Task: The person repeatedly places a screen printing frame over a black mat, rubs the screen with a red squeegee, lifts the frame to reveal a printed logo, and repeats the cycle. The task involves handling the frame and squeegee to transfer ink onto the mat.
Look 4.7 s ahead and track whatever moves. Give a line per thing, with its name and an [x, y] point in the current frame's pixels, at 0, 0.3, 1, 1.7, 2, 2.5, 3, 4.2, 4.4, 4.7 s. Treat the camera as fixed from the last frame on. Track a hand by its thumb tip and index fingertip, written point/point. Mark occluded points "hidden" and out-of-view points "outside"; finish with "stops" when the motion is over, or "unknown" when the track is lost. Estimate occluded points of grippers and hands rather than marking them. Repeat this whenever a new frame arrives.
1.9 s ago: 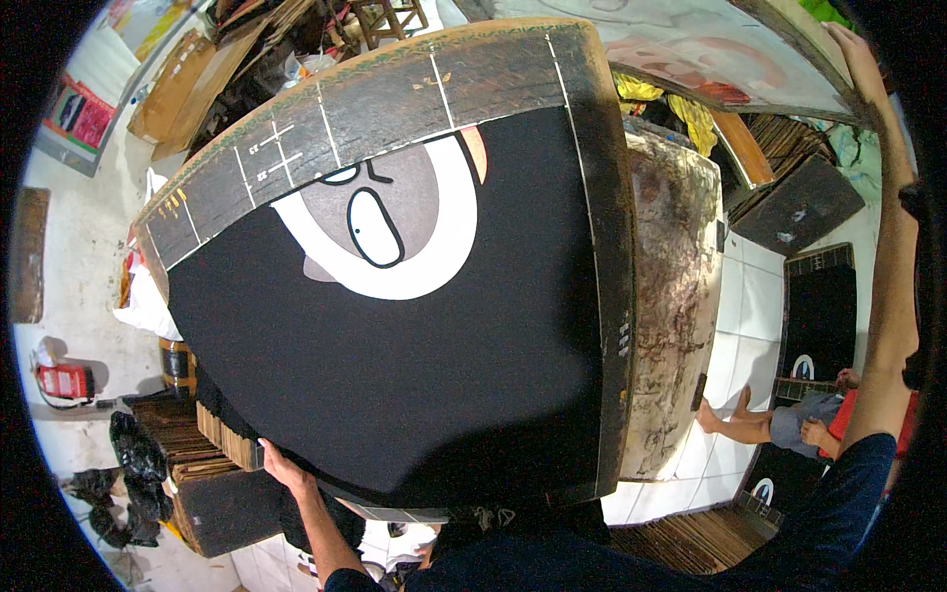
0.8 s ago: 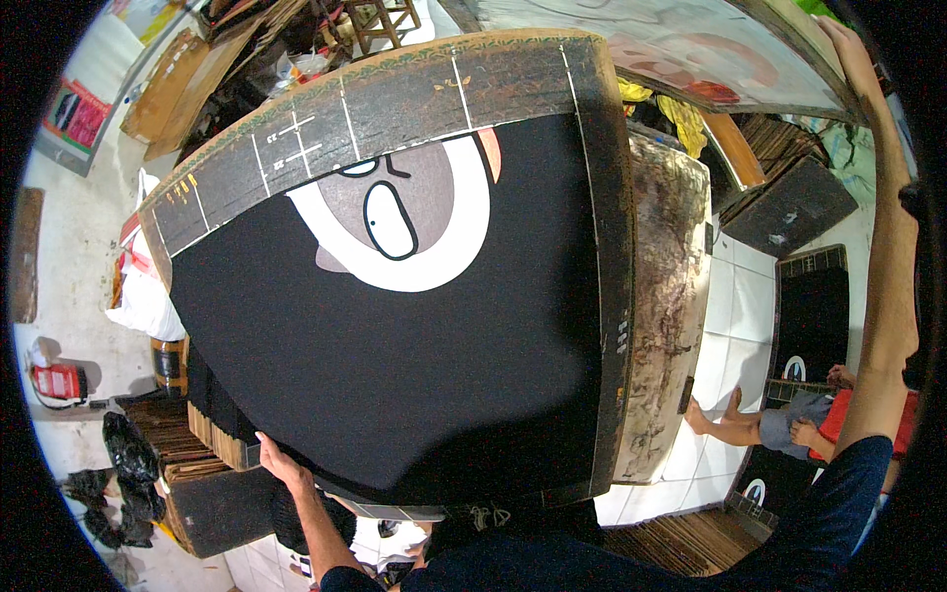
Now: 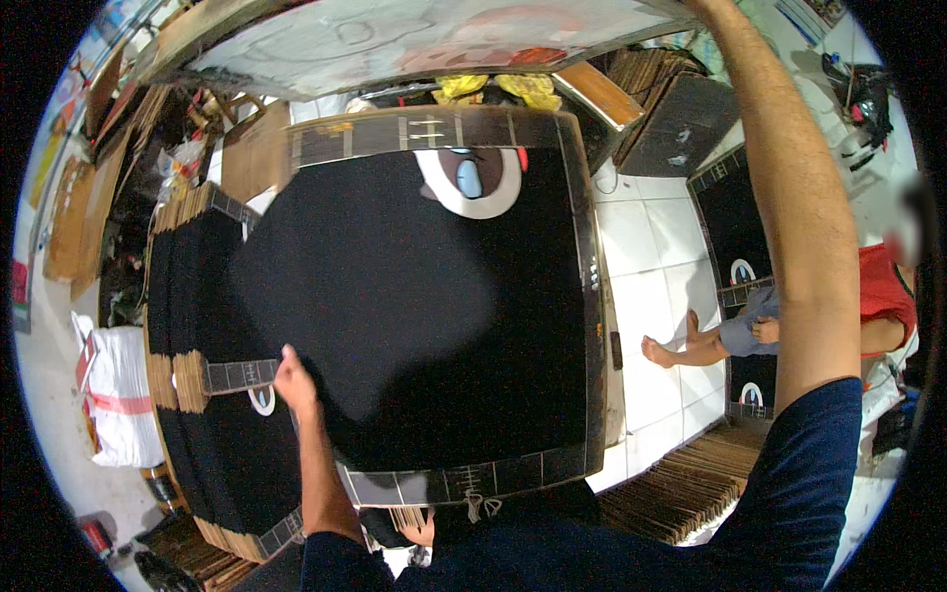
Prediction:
hinged screen printing frame: [400, 33] [428, 33] [421, 38] [455, 35] [435, 36] [433, 32] [397, 63] [427, 125] [454, 214] [447, 250]
board with black printed fabric: [436, 296] [496, 298] [738, 227] stops
board with black printed fabric: hidden hidden hidden [351, 386] [234, 444] [197, 468] [424, 336] [481, 354] stops
left hand: [287, 346]/[301, 367] [369, 288]/[368, 309] [383, 476]/[384, 478] [351, 478]/[354, 480] [236, 522]/[233, 522] outside [333, 450]/[323, 451] [275, 337]/[276, 321] [259, 324]/[291, 302] [342, 356]/[361, 364]
right hand: outside outside outside outside outside outside outside [625, 67]/[627, 77] [592, 232]/[596, 235] [547, 198]/[548, 172]

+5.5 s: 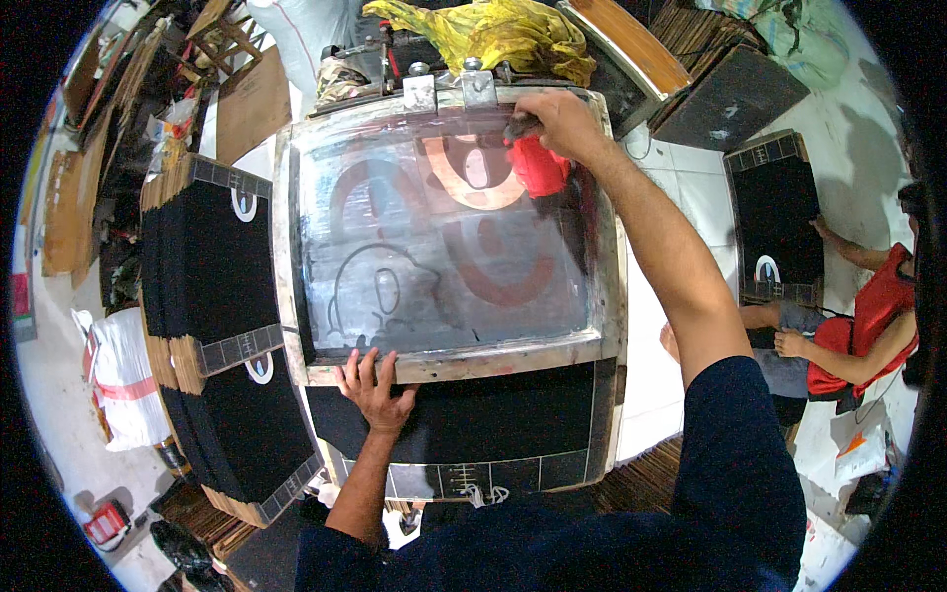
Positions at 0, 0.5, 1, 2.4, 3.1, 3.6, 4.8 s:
hinged screen printing frame: [444, 241] [446, 243] hidden [436, 243] [343, 67] [426, 27] outside
small squeegee with red ink: [524, 126] [522, 119] [527, 118] [541, 112] stops
right hand: [534, 132]/[521, 111] [553, 123]/[542, 107] [557, 130]/[545, 108] [556, 272]/[563, 244] outside outside unknown

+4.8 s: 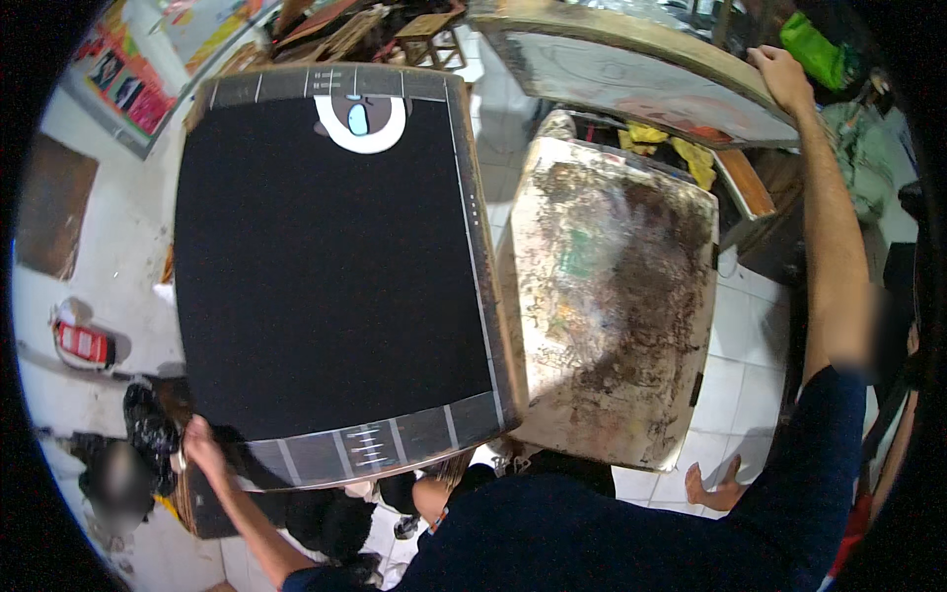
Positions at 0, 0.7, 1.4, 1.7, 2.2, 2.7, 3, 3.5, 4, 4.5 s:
hinged screen printing frame: [644, 77] [630, 92] [623, 88] [621, 101] [652, 119] [603, 251] [603, 255] [599, 261] [599, 260] [606, 253]
small squeegee with red ink: [687, 180] [687, 180] [687, 180] [687, 180] [687, 180] [687, 180] [679, 183] [677, 190] [677, 193] [682, 219]
board with black printed fabric: [337, 274] [580, 324] [587, 319] [586, 317] [578, 387] stops
left hand: [195, 415]/[205, 423] [439, 369]/[442, 379] [459, 371]/[435, 376] [459, 367]/[435, 365] [481, 313]/[453, 298] [495, 293]/[509, 310] [545, 340]/[529, 316] [549, 347]/[542, 321] [549, 348]/[545, 321] [553, 338]/[550, 314]
right hand: [750, 50]/[754, 57] [758, 72]/[763, 80] [755, 50]/[761, 60] [753, 47]/[761, 61] [751, 102]/[753, 111] [669, 272]/[682, 251] [681, 190]/[687, 157] [683, 201]/[680, 187] [684, 201]/[682, 189] [686, 230]/[685, 213]

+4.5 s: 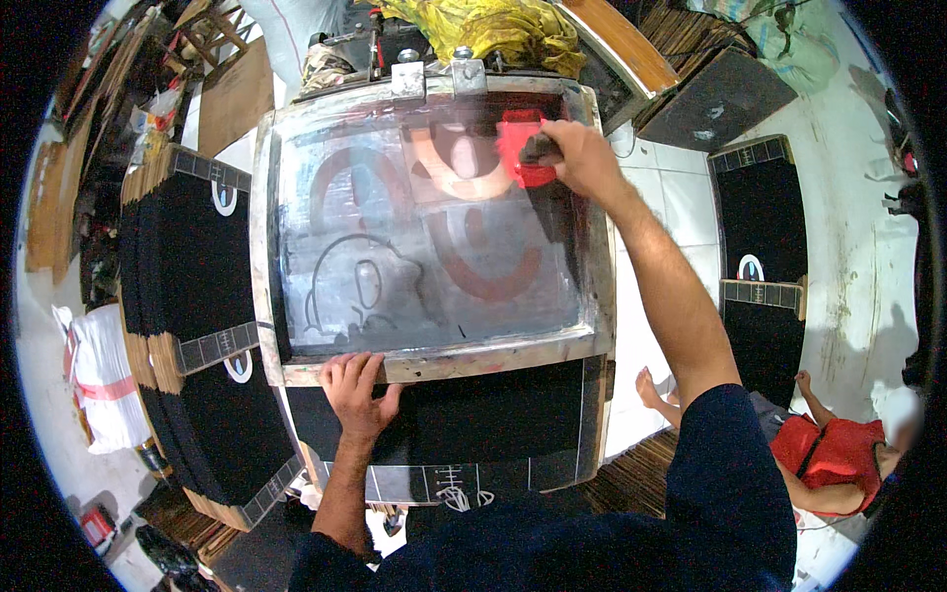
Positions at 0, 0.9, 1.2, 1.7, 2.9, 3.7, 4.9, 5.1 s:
hinged screen printing frame: [432, 229] [433, 246] [432, 259] [378, 23] outside [371, 25] [236, 56] [297, 42]
small squeegee with red ink: [537, 152] [538, 109] stops
board with black printed fabric: hidden hidden hidden hidden [160, 449] [391, 324] [437, 310] [442, 299]
left hand: [397, 379]/[378, 356] [395, 389]/[378, 361] [238, 365]/[141, 366] [350, 461]/[349, 465] outside [289, 445]/[300, 448] [327, 426]/[304, 429] [334, 425]/[304, 422]
right hand: [551, 157]/[544, 133] [542, 308]/[546, 278] [673, 193]/[704, 155] unknown

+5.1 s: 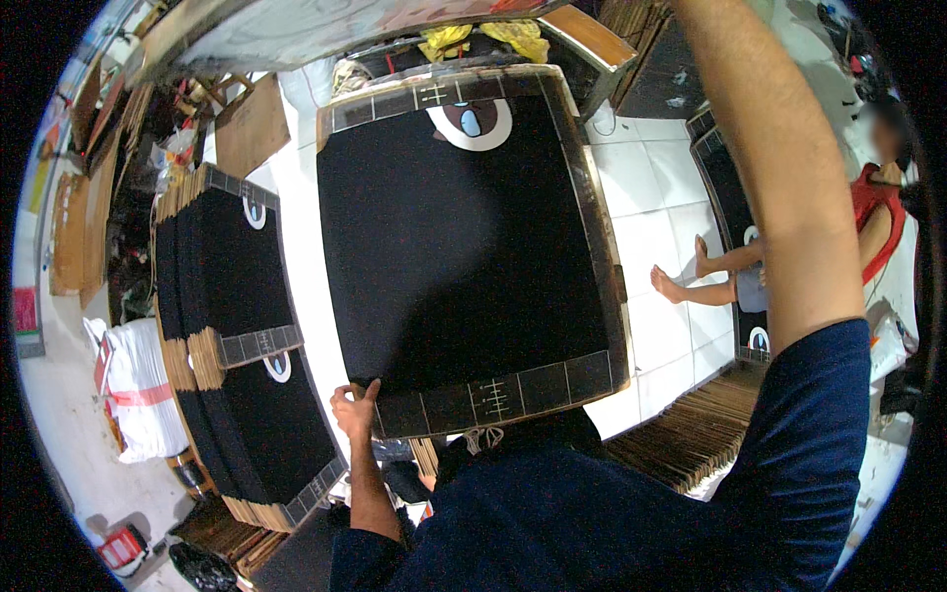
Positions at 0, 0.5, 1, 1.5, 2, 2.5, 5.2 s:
hinged screen printing frame: [363, 22] [460, 165] [456, 187] [450, 194] [451, 195] [448, 189] hidden
small squeegee with red ink: [542, 15] [542, 15] [503, 76] [503, 87] [505, 86] [514, 107] hidden
board with black printed fabric: [471, 252] [493, 326] stops
left hand: [379, 385]/[348, 390] [307, 277]/[335, 264] [445, 309]/[418, 282] [454, 312]/[425, 294] [454, 314]/[425, 293] [444, 309]/[427, 285] [436, 248]/[415, 227]
right hand: outside [543, 202]/[548, 183] [507, 82]/[495, 44] [518, 96]/[507, 80] [523, 94]/[513, 81] [534, 113]/[524, 101] unknown

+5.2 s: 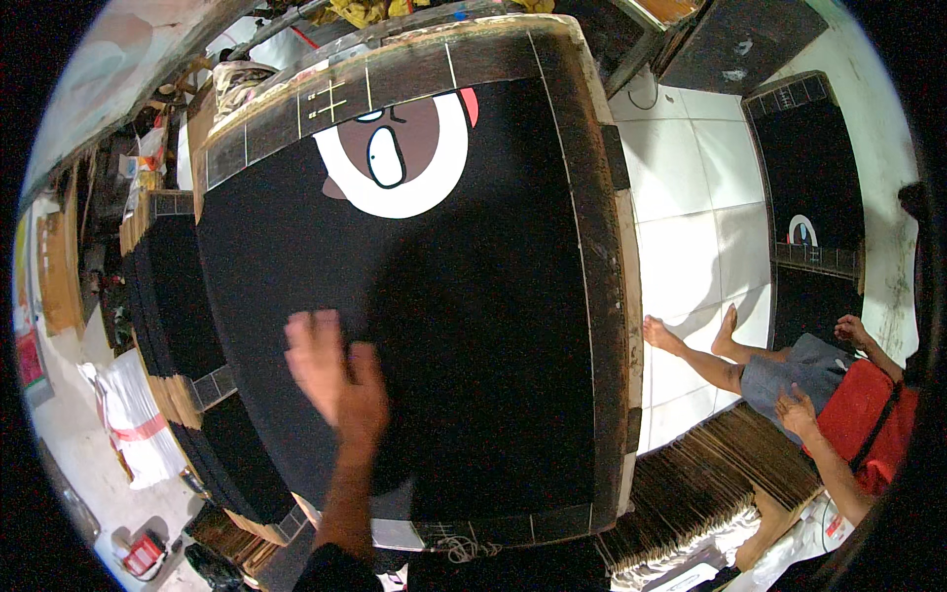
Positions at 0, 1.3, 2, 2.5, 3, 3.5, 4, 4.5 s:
board with black printed fabric: [414, 289] [423, 261] [416, 249] [529, 228] [544, 221] [550, 244] stops
board with black printed fabric: hidden hidden hidden hidden hidden hidden [419, 325] [386, 326]
left hand: [363, 346]/[328, 317] [304, 464]/[335, 471] [281, 433]/[310, 445] [334, 233]/[341, 264] [358, 221]/[370, 249] [395, 385]/[397, 394] [467, 433]/[459, 424] [404, 441]/[410, 444]

